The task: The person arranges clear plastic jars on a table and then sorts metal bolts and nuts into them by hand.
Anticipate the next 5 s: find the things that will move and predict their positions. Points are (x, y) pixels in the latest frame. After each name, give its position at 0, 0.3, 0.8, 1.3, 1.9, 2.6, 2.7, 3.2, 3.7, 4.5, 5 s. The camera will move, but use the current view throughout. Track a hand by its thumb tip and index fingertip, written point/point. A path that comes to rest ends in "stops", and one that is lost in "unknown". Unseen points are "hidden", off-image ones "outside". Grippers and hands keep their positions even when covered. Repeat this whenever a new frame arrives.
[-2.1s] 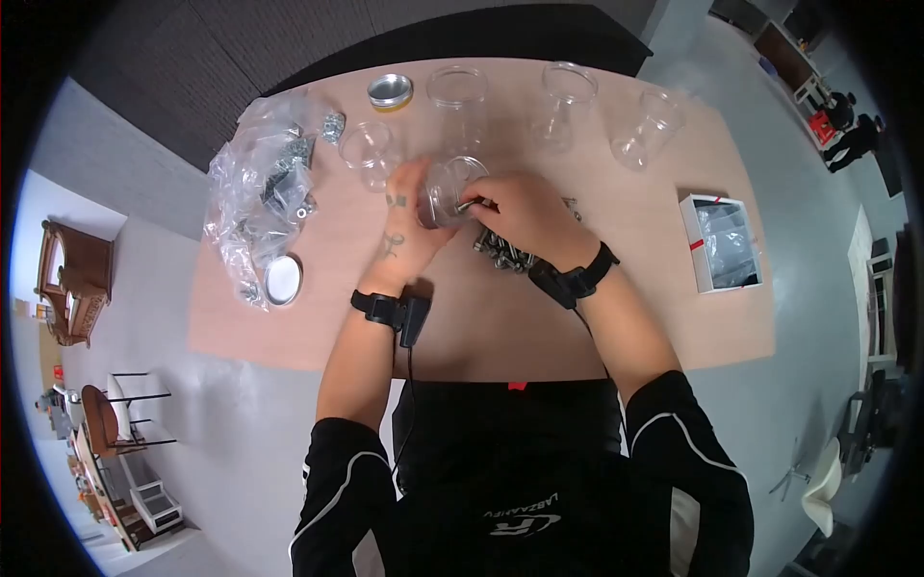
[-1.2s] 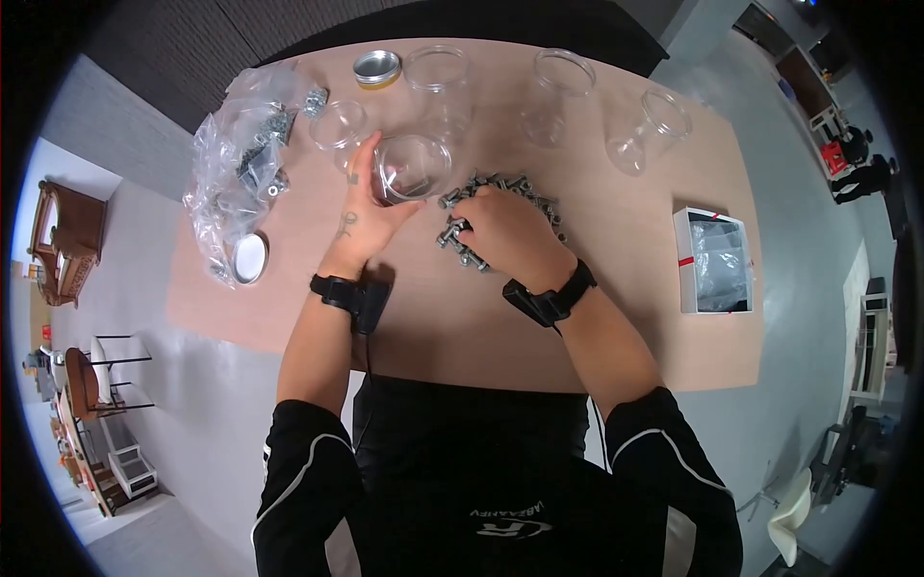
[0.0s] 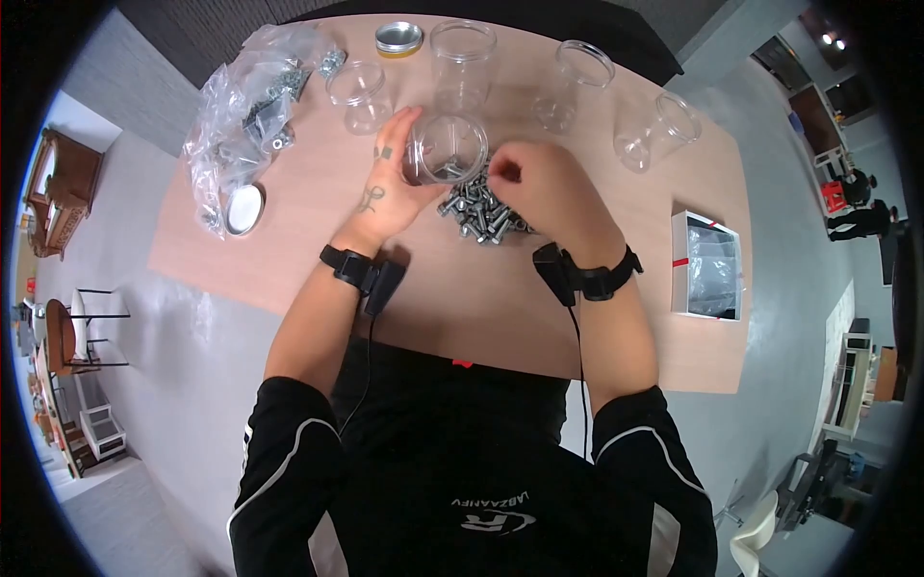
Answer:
metal bolt: hidden hidden hidden hidden hidden hidden hidden hidden hidden (521, 182) (480, 163)
right hand: (499, 183)/(496, 169) (474, 211)/(475, 205) (486, 200)/(484, 199) (477, 163)/(483, 162) (539, 160)/(541, 156) (539, 197)/(529, 182) (541, 204)/(533, 190) (510, 224)/(507, 225) (515, 230)/(508, 217) (515, 198)/(516, 181) (484, 170)/(486, 157)

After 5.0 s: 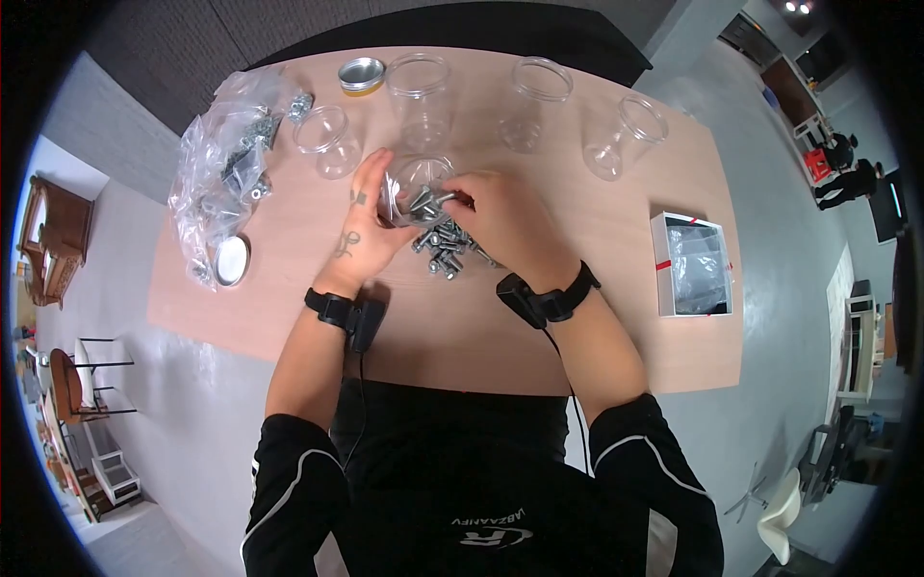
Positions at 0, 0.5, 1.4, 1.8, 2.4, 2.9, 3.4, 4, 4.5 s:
right hand: (449, 205)/(450, 191) (489, 247)/(512, 241) (477, 188)/(476, 174) (477, 238)/(465, 215) (483, 229)/(474, 227) (468, 190)/(473, 181) (473, 225)/(473, 206) (488, 227)/(486, 215) (501, 188)/(496, 176)

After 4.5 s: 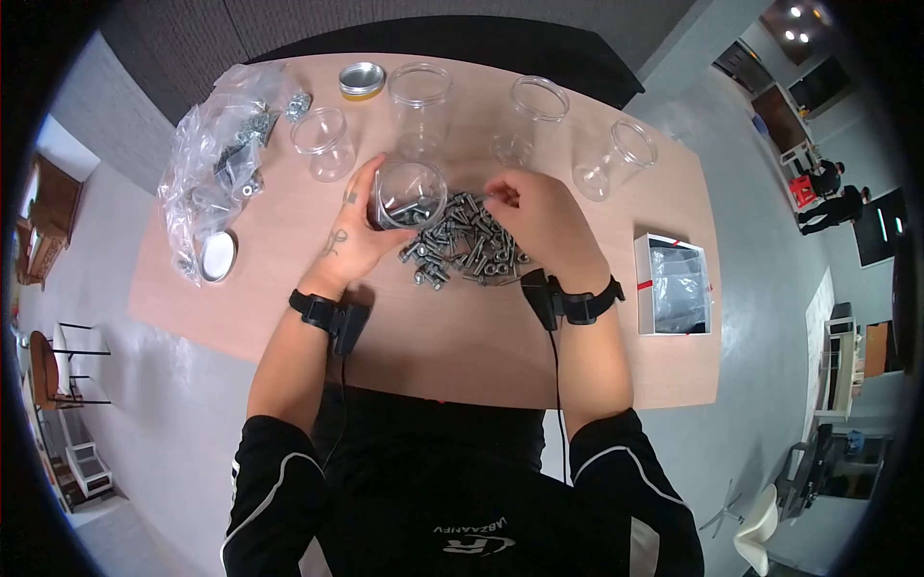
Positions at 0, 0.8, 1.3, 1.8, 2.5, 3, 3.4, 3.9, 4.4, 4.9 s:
metal bolt: hidden hidden hidden hidden (475, 204) (436, 204) hidden hidden hidden hidden
metal bolt: hidden hidden hidden hidden hidden hidden (483, 196) (484, 171) hidden hidden
right hand: (493, 203)/(489, 190) (499, 241)/(493, 230) (465, 202)/(465, 181) (475, 208)/(480, 201) (472, 210)/(483, 210) (449, 208)/(450, 193) (501, 186)/(500, 174) (487, 180)/(484, 169) (495, 219)/(496, 209) (487, 231)/(487, 214)

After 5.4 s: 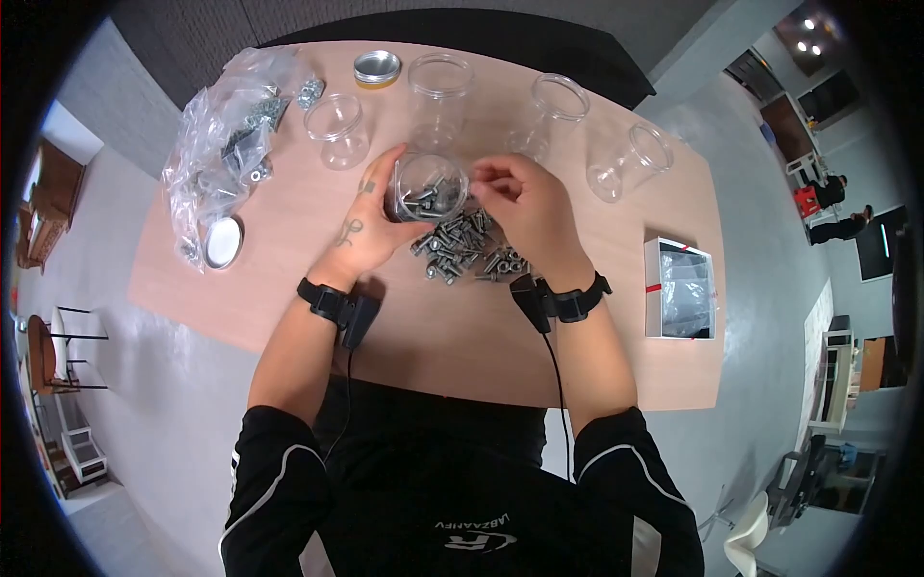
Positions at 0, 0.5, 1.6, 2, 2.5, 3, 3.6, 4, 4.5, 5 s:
clear plastic jar with yellow label: (426, 189) (427, 189) (426, 188) (426, 187) (426, 187) (426, 187) (425, 187) (424, 187) (415, 187) (361, 172)
metal bolt: hidden hidden (488, 228) (473, 181) hidden hidden hidden hidden hidden hidden
metal bolt: hidden hidden hidden hidden hidden (491, 257) (483, 210) hidden hidden hidden
right hand: (474, 185)/(477, 169) (482, 224)/(474, 211) (492, 217)/(493, 209) (485, 176)/(484, 163) (506, 256)/(504, 240) (502, 259)/(507, 250) (490, 212)/(491, 203) (501, 168)/(501, 165) (548, 212)/(553, 196) (550, 213)/(558, 197)

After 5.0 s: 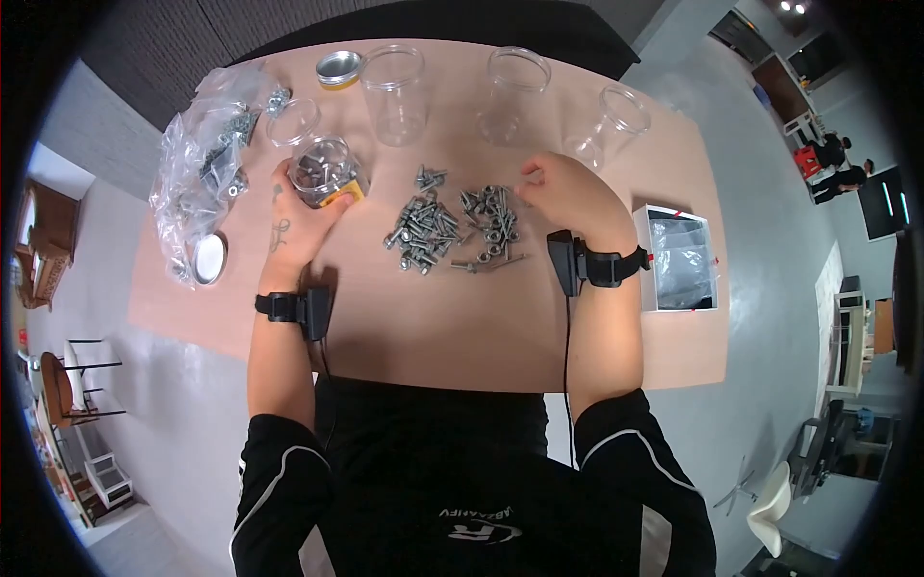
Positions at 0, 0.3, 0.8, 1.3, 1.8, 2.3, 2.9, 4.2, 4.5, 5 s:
clear plastic jar with yellow label: (328, 173) (323, 173) (325, 174) (325, 174) (326, 172) (307, 177) (239, 235) stops
small clear plastic jar: (296, 127) (296, 127) (296, 127) (296, 127) (296, 127) (296, 127) (296, 127) (293, 130) (309, 136) (374, 174)
metal bolt: hidden hidden hidden hidden hidden hidden hidden (404, 269) (422, 253) (394, 158)
left hand: (348, 199)/(298, 160) (333, 187)/(273, 156) (399, 234)/(394, 226) (403, 228)/(409, 212) (338, 185)/(295, 151) (332, 192)/(278, 177) (263, 234)/(208, 240) (326, 134)/(255, 133) (342, 145)/(286, 127) (378, 191)/(367, 131)
right hand: (521, 190)/(530, 173) (512, 197)/(521, 179) (494, 223)/(491, 209) (459, 214)/(452, 182) (422, 276)/(405, 207) (436, 251)/(420, 216) (445, 244)/(417, 204) (404, 285)/(403, 262) (409, 264)/(414, 253) (398, 164)/(396, 151)

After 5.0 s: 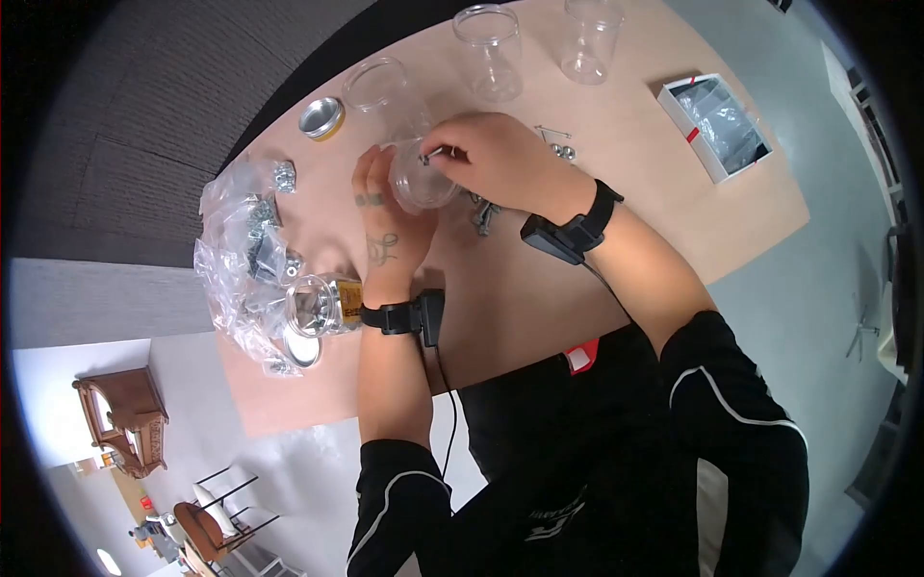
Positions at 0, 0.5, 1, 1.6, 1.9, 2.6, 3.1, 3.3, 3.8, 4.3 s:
metal bolt: (432, 154) (409, 184) (411, 181) hidden hidden hidden hidden hidden hidden hidden
metal bolt: hidden hidden (480, 230) (429, 175) hidden hidden hidden hidden hidden hidden
metal bolt: hidden hidden hidden (473, 213) (473, 212) (469, 173) hidden hidden hidden hidden
metal bolt: hidden hidden hidden hidden hidden hidden (502, 208) (493, 208) (461, 180) hidden
left hand: (430, 195)/(390, 147) (421, 190)/(373, 149) (428, 194)/(384, 147) (435, 195)/(401, 146) (432, 194)/(394, 145) (437, 195)/(398, 146) (430, 200)/(389, 147) (430, 199)/(390, 145) (446, 198)/(410, 145) (430, 196)/(388, 144)
right hand: (439, 157)/(429, 148) (485, 199)/(477, 200) (487, 220)/(482, 220) (471, 193)/(470, 184) (482, 215)/(478, 207) (471, 183)/(471, 172) (508, 210)/(501, 203) (500, 209)/(493, 199) (464, 189)/(460, 171) (488, 202)/(481, 193)

